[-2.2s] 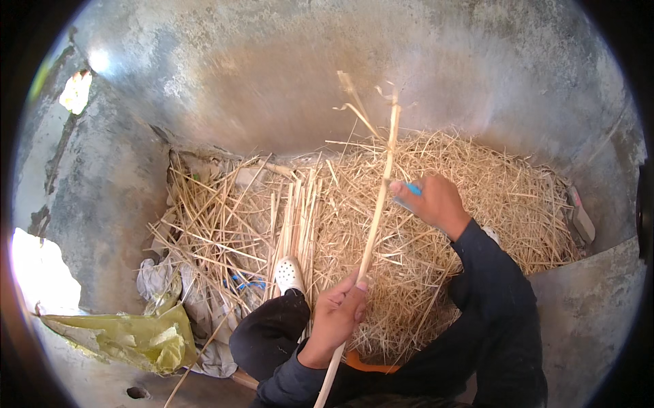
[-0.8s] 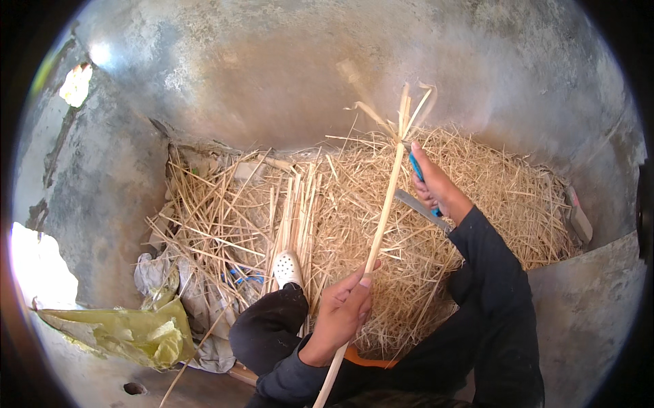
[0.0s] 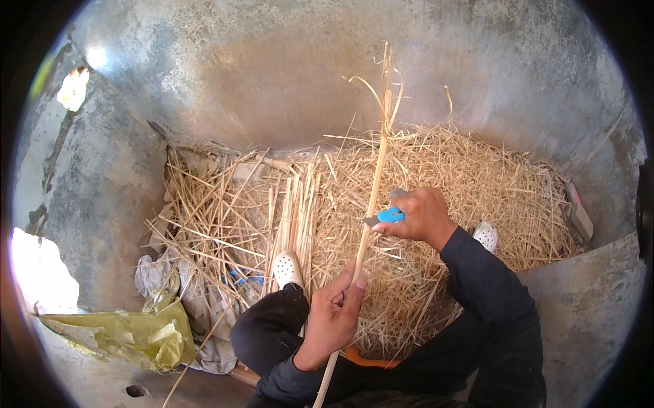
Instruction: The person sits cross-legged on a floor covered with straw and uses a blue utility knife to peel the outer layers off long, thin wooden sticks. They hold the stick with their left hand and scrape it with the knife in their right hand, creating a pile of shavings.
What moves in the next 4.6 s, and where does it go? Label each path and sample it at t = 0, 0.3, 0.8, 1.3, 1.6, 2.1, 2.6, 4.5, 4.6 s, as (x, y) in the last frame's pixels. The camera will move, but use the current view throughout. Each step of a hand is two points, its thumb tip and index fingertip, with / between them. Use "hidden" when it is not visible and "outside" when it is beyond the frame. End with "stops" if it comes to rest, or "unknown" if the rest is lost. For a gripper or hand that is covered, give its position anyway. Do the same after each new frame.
long thin wooden stick: (365, 239) (359, 247) (370, 252) (365, 244) (380, 243) (374, 242) (388, 252) (371, 248) (372, 250)
blue utility knife: (390, 215) (391, 198) (420, 160) (392, 232) (417, 183) (399, 209) (432, 160) (405, 181) (410, 173)
left hand: (364, 282)/(359, 260) (360, 281)/(355, 259) (368, 286)/(370, 266) (357, 278)/(369, 265) (371, 284)/(381, 268) (364, 290)/(374, 272) (377, 302)/(384, 285) (364, 295)/(368, 274) (367, 297)/(371, 275)
right hand: (373, 232)/(407, 216) (373, 215)/(403, 201) (400, 153)/(426, 179) (375, 246)/(403, 236) (400, 192)/(429, 201) (382, 221)/(409, 210) (416, 163)/(439, 170) (387, 195)/(417, 191) (394, 181)/(422, 181)

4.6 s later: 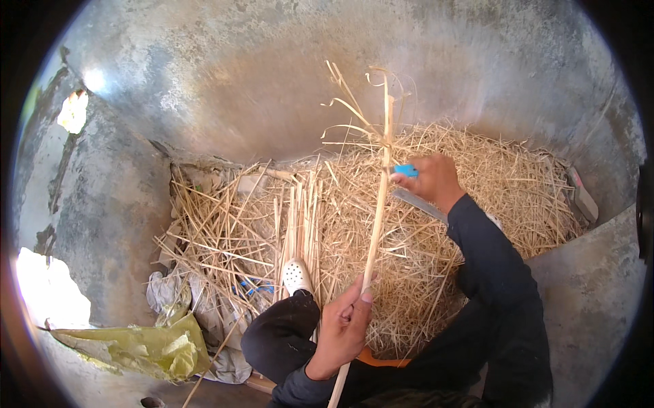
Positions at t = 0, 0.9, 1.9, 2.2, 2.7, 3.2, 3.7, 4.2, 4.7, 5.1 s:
long thin wooden stick: (373, 248) (371, 247) (382, 252) (372, 252) (369, 250) (367, 255) (374, 251) (385, 251) (381, 268) (373, 258)
blue utility knife: (406, 171) (398, 217) (419, 159) (420, 164) (399, 215) (390, 241) (400, 199) (424, 165) (410, 166) (418, 216)
left hand: (371, 294)/(374, 272) (368, 294)/(363, 271) (380, 303)/(374, 275) (372, 295)/(367, 271) (363, 293)/(364, 272) (367, 299)/(362, 278) (368, 304)/(365, 283) (379, 304)/(376, 284) (383, 296)/(382, 277) (365, 293)/(376, 276)
right hand: (390, 180)/(419, 178) (383, 230)/(407, 218) (408, 163)/(426, 163) (400, 158)/(424, 184) (386, 227)/(408, 223) (382, 245)/(410, 236) (388, 209)/(416, 212) (407, 166)/(420, 170) (398, 170)/(422, 170) (399, 224)/(426, 231)

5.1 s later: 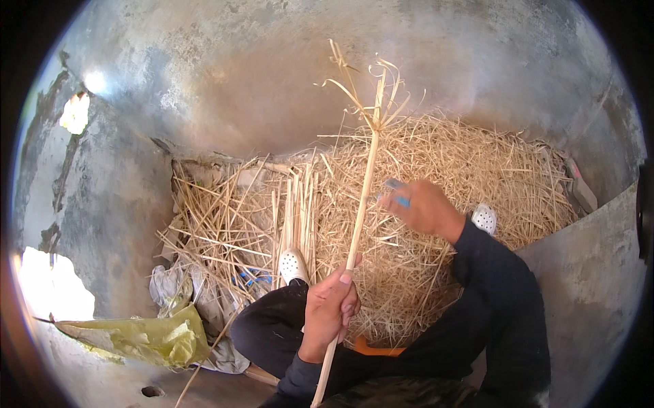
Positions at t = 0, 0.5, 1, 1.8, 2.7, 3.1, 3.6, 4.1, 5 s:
long thin wooden stick: (356, 241) (376, 241) (364, 237) (375, 243) (373, 240) (357, 231) (367, 241) (365, 245) (355, 241)
blue utility knife: (401, 201) (409, 175) (390, 203) (411, 146) (413, 144) (377, 230) (400, 171) (405, 157) (389, 174)
left hand: (346, 274)/(360, 259) (366, 277)/(373, 258) (359, 285)/(355, 262) (368, 289)/(366, 266) (361, 289)/(364, 268) (351, 287)/(354, 264) (359, 289)/(362, 266) (360, 292)/(359, 270) (348, 293)/(352, 267)
right hand: (380, 207)/(411, 216) (389, 199)/(411, 190) (372, 224)/(402, 207) (397, 150)/(422, 160) (393, 160)/(424, 165) (369, 236)/(396, 216) (385, 194)/(413, 195) (372, 214)/(403, 203) (375, 188)/(401, 184)

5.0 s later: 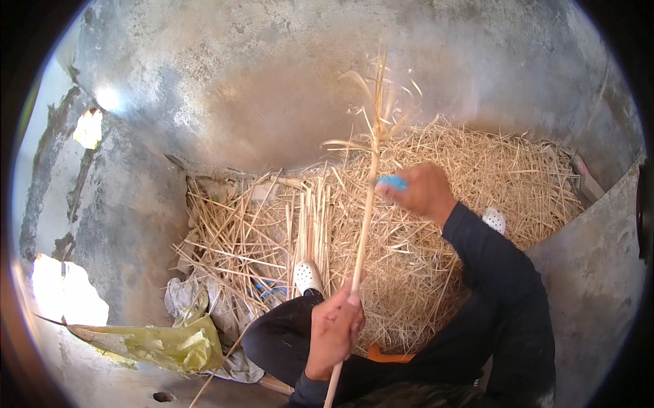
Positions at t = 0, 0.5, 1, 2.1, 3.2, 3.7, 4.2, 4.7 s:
long thin wooden stick: (362, 247) (360, 240) (355, 234) (361, 227) (364, 238) (362, 242) (372, 245) (360, 236)
blue utility knife: (392, 183) (385, 220) (380, 213) (382, 231) (387, 231) (384, 231) (405, 171) (378, 236)
left hand: (356, 295)/(360, 272) (353, 294)/(359, 271) (349, 288)/(353, 266) (349, 289)/(362, 269) (353, 296)/(362, 273) (356, 303)/(353, 278) (362, 309)/(357, 286) (350, 301)/(364, 283)
right hand: (379, 197)/(405, 192) (374, 225)/(402, 215) (364, 238)/(393, 227) (372, 234)/(403, 219) (377, 236)/(406, 223) (372, 237)/(403, 226) (385, 191)/(412, 196) (373, 230)/(405, 220)

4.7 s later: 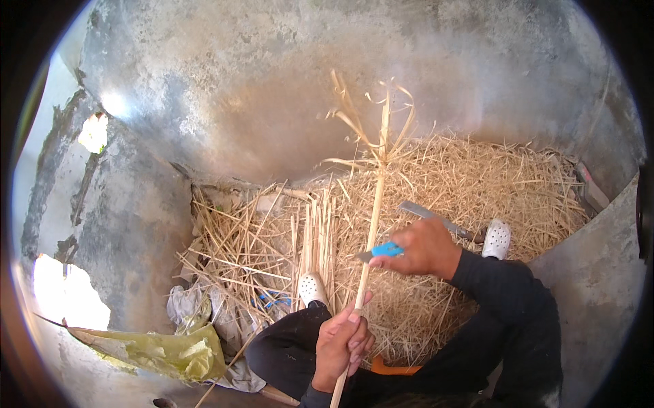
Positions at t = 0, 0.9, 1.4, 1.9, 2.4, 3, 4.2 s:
long thin wooden stick: (369, 250) (308, 260) (362, 244) (360, 235) (375, 238) stops
blue utility knife: (386, 250) (503, 232) (418, 203) (399, 228) (410, 198) (408, 203) (390, 238)
left hand: (358, 314)/(372, 296) (304, 276)/(316, 259) (363, 239)/(373, 254) (363, 249)/(363, 241) (372, 259)/(373, 247) (373, 269)/(370, 253) (367, 276)/(366, 262)
right hand: (381, 245)/(413, 234) (498, 237)/(501, 234) (415, 207)/(415, 203) (386, 242)/(412, 230) (392, 222)/(408, 214) (392, 225)/(402, 213) (381, 241)/(410, 231)

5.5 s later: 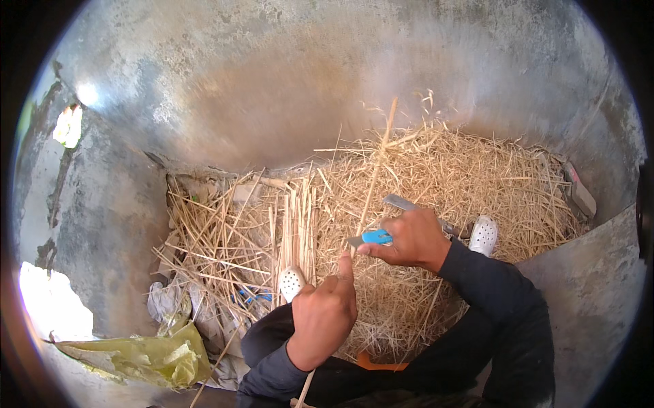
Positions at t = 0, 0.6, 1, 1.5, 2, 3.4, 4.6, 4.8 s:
long thin wooden stick: (354, 250) (357, 255) (369, 254) (360, 258) (356, 259) (351, 257) (363, 259) (363, 260)
blue utility knife: (376, 238) (387, 209) (416, 178) (393, 198) (386, 227) (373, 238) (395, 190) (400, 177)
left hand: (346, 289)/(347, 257) (346, 291)/(350, 266) (354, 300)/(358, 273) (364, 274)/(360, 255) (359, 276)/(358, 258) (353, 291)/(348, 271) (359, 303)/(359, 288) (361, 302)/(356, 278)
right hand: (365, 249)/(398, 233) (374, 224)/(405, 216) (397, 190)/(428, 194) (394, 191)/(405, 214) (375, 236)/(405, 238) (358, 254)/(391, 242) (380, 197)/(412, 201) (383, 180)/(416, 195)

